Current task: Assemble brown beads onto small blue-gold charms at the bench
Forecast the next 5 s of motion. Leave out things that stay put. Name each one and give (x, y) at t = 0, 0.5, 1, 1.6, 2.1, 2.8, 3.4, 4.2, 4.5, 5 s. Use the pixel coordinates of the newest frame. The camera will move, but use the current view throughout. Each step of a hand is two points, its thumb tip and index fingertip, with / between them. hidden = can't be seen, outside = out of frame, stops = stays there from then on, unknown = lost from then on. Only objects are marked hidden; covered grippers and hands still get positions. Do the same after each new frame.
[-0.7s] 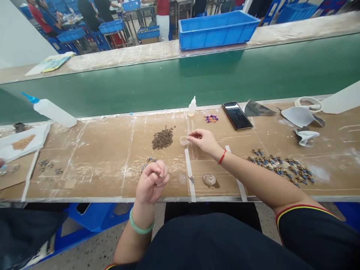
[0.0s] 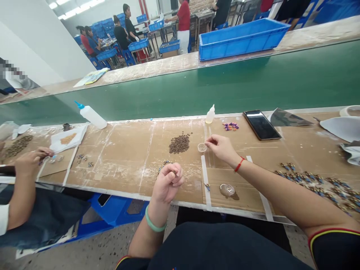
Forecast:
thin wooden toothpick: hidden hidden hidden hidden (236, 187) (246, 206) (245, 205) (261, 211) (264, 205) (262, 197)
small brown bead: hidden hidden hidden hidden hidden (223, 200) (223, 198) (229, 202) (231, 198) (232, 197)
left hand: (176, 175)/(177, 176) (203, 172)/(201, 166) (202, 174)/(198, 173) (214, 188)/(211, 185) (215, 190)/(211, 186) (225, 205)/(220, 201) (226, 203)/(220, 198) (231, 208)/(225, 203) stops

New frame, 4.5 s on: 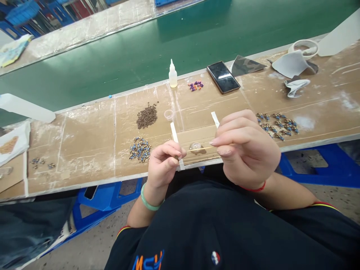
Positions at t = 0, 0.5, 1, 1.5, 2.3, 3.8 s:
blue-gold charm: (179, 150) (179, 150) (179, 150) (179, 150) hidden (177, 161)
small brown bead: (182, 153) (183, 151) hidden hidden hidden (171, 166)
left hand: (179, 160)/(177, 160) (180, 160)/(178, 159) (169, 157)/(170, 156) (157, 152)/(159, 149) (155, 167)/(157, 163) (172, 169)/(172, 164)
right hand: (217, 146)/(208, 149) (219, 139)/(213, 143) (170, 107)/(172, 111) (232, 91)/(230, 87) (180, 149)/(178, 150) (179, 163)/(176, 170)

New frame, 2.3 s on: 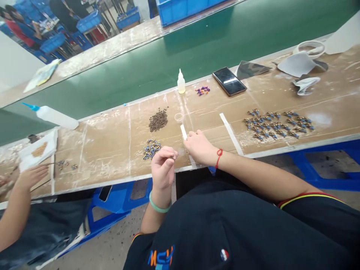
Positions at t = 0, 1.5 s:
left hand: (172, 161)/(172, 159) (188, 161)/(188, 157)
right hand: (190, 149)/(188, 151) (195, 154)/(192, 160)

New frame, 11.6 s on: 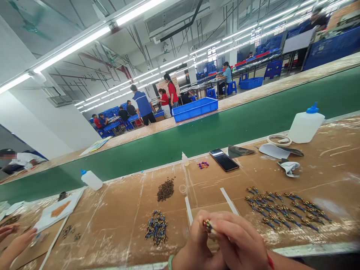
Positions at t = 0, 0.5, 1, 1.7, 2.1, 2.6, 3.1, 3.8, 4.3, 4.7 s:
blue-gold charm: (208, 224) (208, 227) (209, 226) (209, 225) (209, 207) (209, 205) (210, 207) (214, 218) (221, 210) (231, 210)
right hand: (218, 230)/(212, 231) (219, 228)/(211, 232) (220, 230)/(214, 232) (220, 229)/(213, 231) (221, 212)/(212, 213) (219, 213)/(213, 214) (221, 217)/(213, 216) (228, 231)/(217, 228) (232, 224)/(226, 223) (237, 223)/(237, 232)

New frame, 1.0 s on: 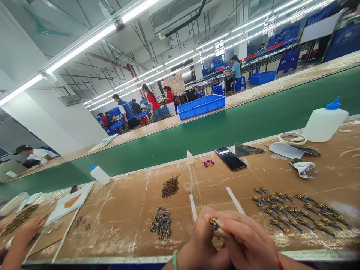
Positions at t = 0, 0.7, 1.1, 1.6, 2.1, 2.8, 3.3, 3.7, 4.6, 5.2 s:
blue-gold charm: (214, 224) (214, 223) (214, 205) (215, 203) (215, 205) (220, 216) (227, 209) (237, 209) (246, 210) (294, 186)
left hand: (238, 252)/(233, 225) (241, 259)/(230, 214) (221, 234)/(195, 189) (219, 244)/(208, 196) (220, 250)/(212, 200) (221, 246)/(211, 212) (229, 242)/(220, 205) (237, 238)/(232, 199) (233, 225)/(235, 202) (190, 202)/(189, 192)
right hand: (225, 228)/(219, 229) (225, 227)/(218, 228) (226, 211)/(217, 211) (225, 212)/(219, 212) (227, 215)/(219, 214) (234, 229)/(223, 226) (238, 223)/(232, 222) (243, 222)/(243, 231) (262, 218)/(254, 216) (299, 190)/(295, 193)

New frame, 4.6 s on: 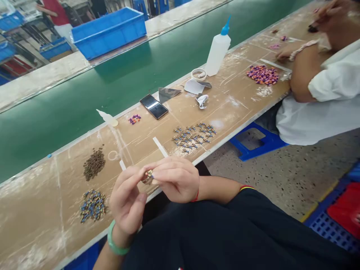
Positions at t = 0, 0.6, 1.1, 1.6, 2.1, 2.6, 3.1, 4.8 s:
blue-gold charm: (150, 175) (194, 121) (189, 124) hidden hidden hidden hidden hidden
blue-gold charm: hidden hidden hidden hidden hidden (103, 213) hidden (133, 193)
left hand: (143, 192)/(138, 172) (104, 185)/(99, 175) (71, 203)/(59, 201) (85, 229)/(86, 229) (102, 222)/(100, 226) (105, 214)/(106, 209) (130, 188)/(140, 185) (113, 183)/(111, 184)
right hand: (158, 181)/(152, 183) (196, 122)/(195, 126) (200, 121)/(199, 119) unknown

